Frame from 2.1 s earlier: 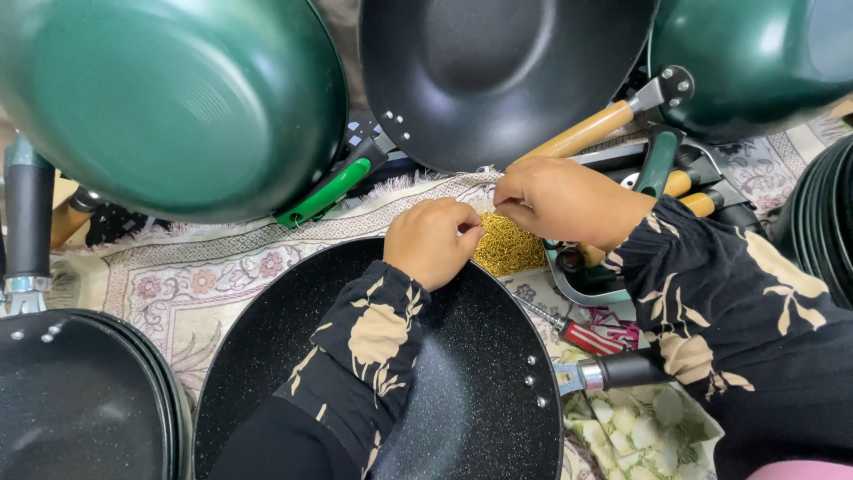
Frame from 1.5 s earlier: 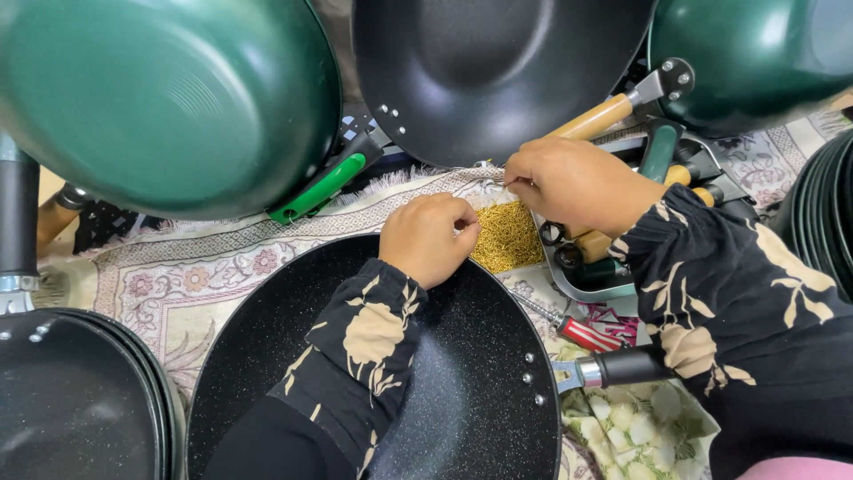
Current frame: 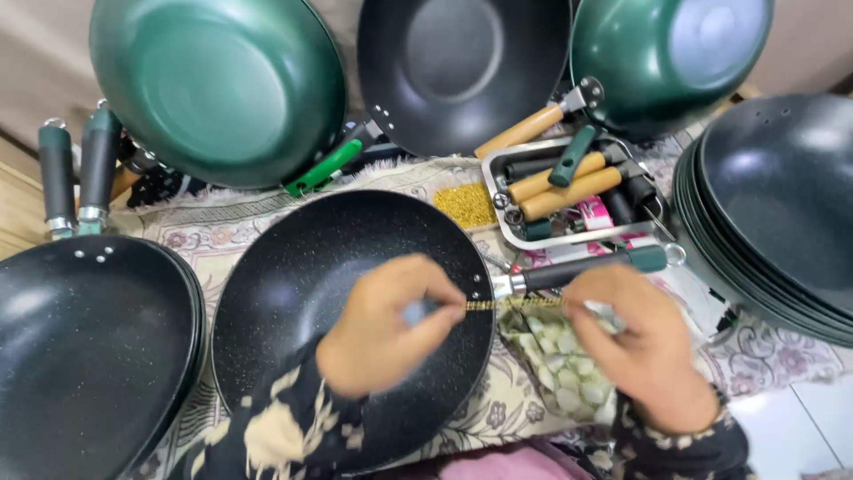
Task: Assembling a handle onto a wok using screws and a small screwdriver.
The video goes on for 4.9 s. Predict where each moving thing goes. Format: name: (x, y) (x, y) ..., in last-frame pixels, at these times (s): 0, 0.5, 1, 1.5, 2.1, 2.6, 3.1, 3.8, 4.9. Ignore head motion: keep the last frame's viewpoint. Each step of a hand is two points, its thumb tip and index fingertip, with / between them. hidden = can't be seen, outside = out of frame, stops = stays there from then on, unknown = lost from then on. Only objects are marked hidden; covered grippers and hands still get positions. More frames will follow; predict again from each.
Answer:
short gold ball chain: (513, 304) (529, 373) (545, 441) (578, 441) (600, 423) (606, 404) hidden hidden hidden
pink and white paper tag: hidden hidden hidden hidden hidden hidden hidden (613, 305) (470, 304)
left hand: (451, 318)/(456, 308) (490, 460)/(490, 449) (549, 467)/(553, 455) (584, 452)/(585, 444) (581, 434)/(593, 395) (599, 412)/(606, 405) (613, 328)/(612, 315) (611, 331)/(612, 321) (442, 312)/(450, 270)
right hand: (570, 314)/(564, 304) (541, 402)/(538, 395) (553, 465)/(534, 435) (601, 441)/(570, 417) (605, 423)/(608, 390) (627, 407)/(621, 405) (621, 400)/(612, 391) (620, 399)/(616, 392) (505, 304)/(464, 265)

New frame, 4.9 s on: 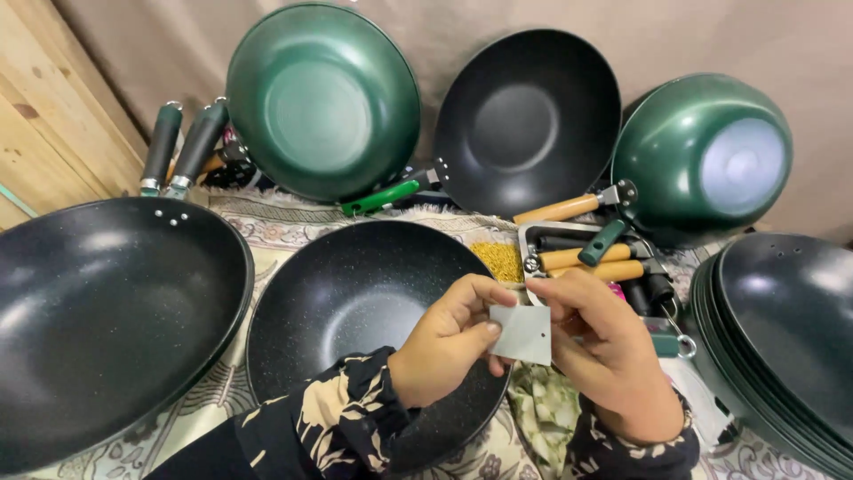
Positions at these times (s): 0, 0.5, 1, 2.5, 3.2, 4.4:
short gold ball chain: hidden hidden (491, 270) (464, 256) (457, 261) (452, 270)
pink and white paper tag: (521, 333) (469, 285) (455, 290) (441, 284) (445, 295) (441, 294)
left hand: (491, 335)/(509, 300) (456, 294)/(470, 290) (445, 299)/(462, 254) (437, 287)/(447, 249) (439, 294)/(450, 257) (427, 268)/(444, 250)
right hand: (552, 341)/(529, 296) (486, 300)/(478, 289) (510, 291)/(498, 262) (472, 255)/(465, 249) (466, 260)/(457, 255) (460, 276)/(452, 269)

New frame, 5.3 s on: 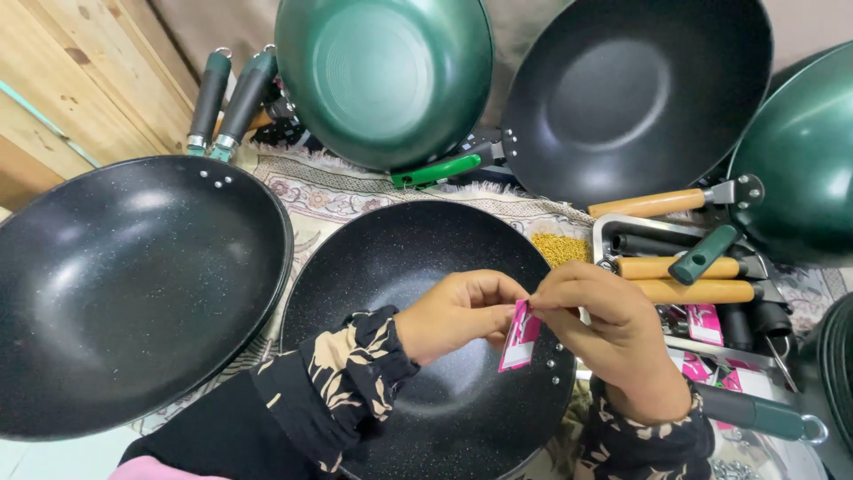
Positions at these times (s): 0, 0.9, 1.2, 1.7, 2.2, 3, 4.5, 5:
black speckled wok with grey and green handle: (426, 340) (426, 340) (426, 340) (426, 340) (426, 340) (426, 340) (412, 309) (409, 304)
short gold ball chain: (529, 303) (517, 283) (510, 293) (505, 306) (559, 382) outside outside outside
pink and white paper tag: (520, 336) (513, 283) (518, 303) (531, 329) (577, 409) hidden outside outside
left hand: (518, 313)/(529, 307) (492, 288)/(490, 286) (479, 293)/(475, 291) (465, 293)/(465, 287) (503, 371)/(508, 353) outside outside outside
right hand: (539, 301)/(528, 308) (547, 295)/(536, 296) (549, 302)/(542, 300) (568, 361)/(544, 353) (597, 439)/(607, 439) outside outside outside

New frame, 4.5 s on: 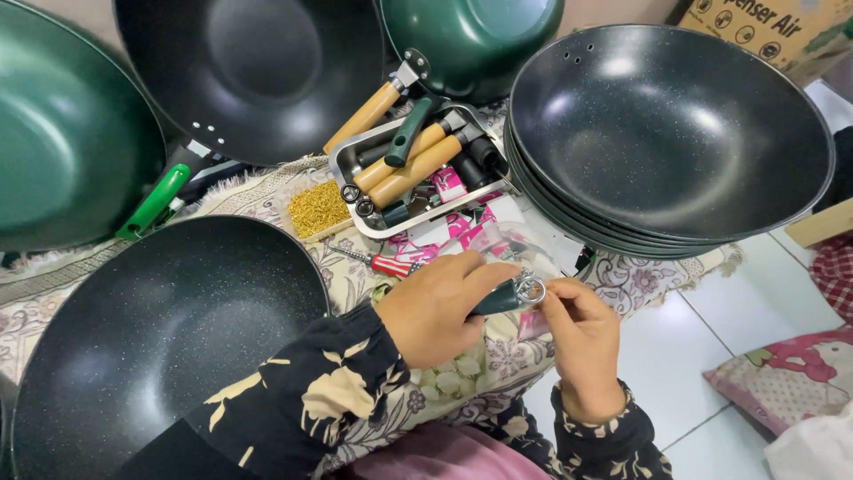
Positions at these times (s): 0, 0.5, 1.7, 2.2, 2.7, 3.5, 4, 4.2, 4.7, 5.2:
black speckled wok with grey and green handle: (180, 349) (176, 347) (191, 335) stops
short gold ball chain: (536, 289) (538, 316) (546, 321) (544, 318) (549, 332) (557, 344) (552, 340) (552, 332) stops
pink and white paper tag: (533, 324) (531, 351) (546, 366) hidden hidden hidden hidden hidden hidden hidden
left hand: (474, 315)/(514, 270) (482, 319)/(515, 288) (544, 309)/(533, 325) (544, 315)/(535, 319) (533, 332)/(535, 328) (544, 341)/(550, 335) (537, 338)/(552, 333) (535, 331)/(551, 317) (540, 334)/(545, 329) (542, 335)/(547, 320)
right hand: (538, 296)/(538, 294) (557, 301)/(542, 299) (551, 327)/(540, 324) (547, 328)/(536, 320) (551, 345)/(547, 338) (553, 352)/(546, 342) (550, 349)/(555, 339) (554, 346)/(564, 339) stops

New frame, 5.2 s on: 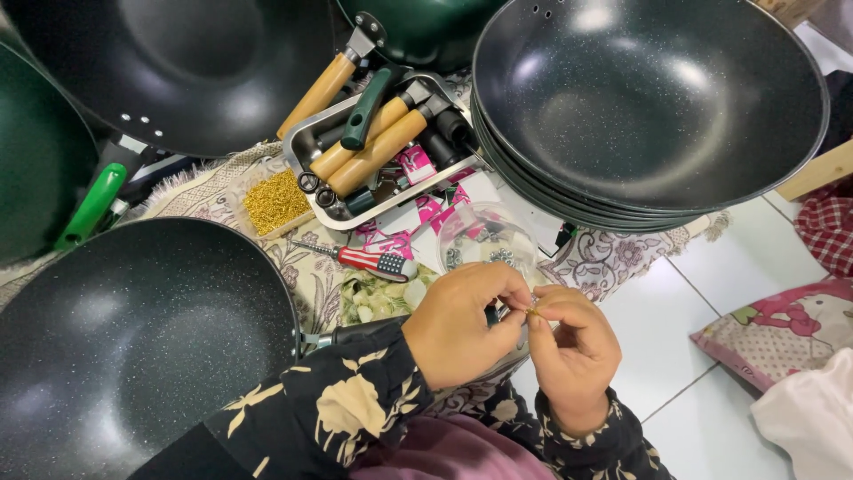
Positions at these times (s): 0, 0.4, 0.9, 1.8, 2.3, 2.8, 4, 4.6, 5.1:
short gold ball chain: (530, 312) (524, 315) (523, 318) (529, 315) (533, 316) (536, 317) (496, 333) (479, 343) (495, 341)
pink and white paper tag: hidden hidden hidden hidden hidden hidden hidden (482, 350) (500, 368)
left hand: (518, 320)/(522, 304) (517, 323)/(522, 303) (515, 321)/(518, 304) (514, 320)/(517, 306) (510, 322)/(515, 308) (512, 323)/(518, 306) (507, 324)/(533, 307) (504, 332)/(526, 326) (478, 351)/(502, 327)
right hand: (530, 322)/(540, 315) (528, 322)/(536, 317) (527, 319)/(537, 317) (523, 318)/(530, 316) (529, 324)/(535, 320) (524, 321)/(533, 320) (522, 341)/(526, 335) (524, 350)/(527, 342) (541, 353)/(540, 343)

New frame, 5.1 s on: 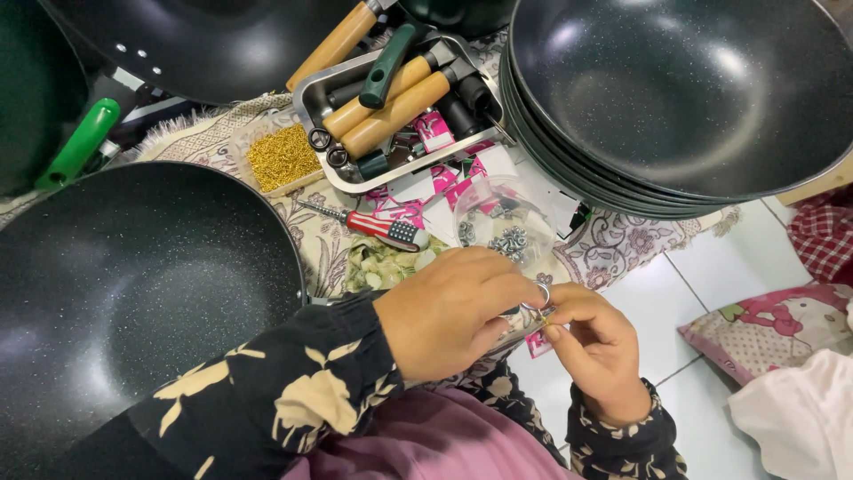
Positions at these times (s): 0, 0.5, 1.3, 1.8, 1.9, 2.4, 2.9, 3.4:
black speckled wok with grey and green handle: (147, 307) (107, 345) (42, 387) (51, 374) (167, 351) (238, 339) (212, 346) (159, 362)
short gold ball chain: (541, 315) (510, 329) hidden hidden hidden (176, 200) stops
pink and white paper tag: (538, 343) hidden hidden (170, 237) stops
green floral cloth: (389, 269) (389, 269) (389, 269) (389, 269) (389, 269) (390, 290) (379, 282) (360, 261)
left hand: (499, 326)/(531, 303) (258, 454)/(267, 393) outside/(78, 477) outside outside outside/(75, 466) unknown
right hand: (549, 334)/(552, 325) (534, 333)/(547, 333) (446, 281)/(440, 260) (396, 221)/(383, 192) (368, 254)/(357, 229) (340, 344)/(341, 283) (354, 331)/(351, 273) (369, 282)/(344, 260)

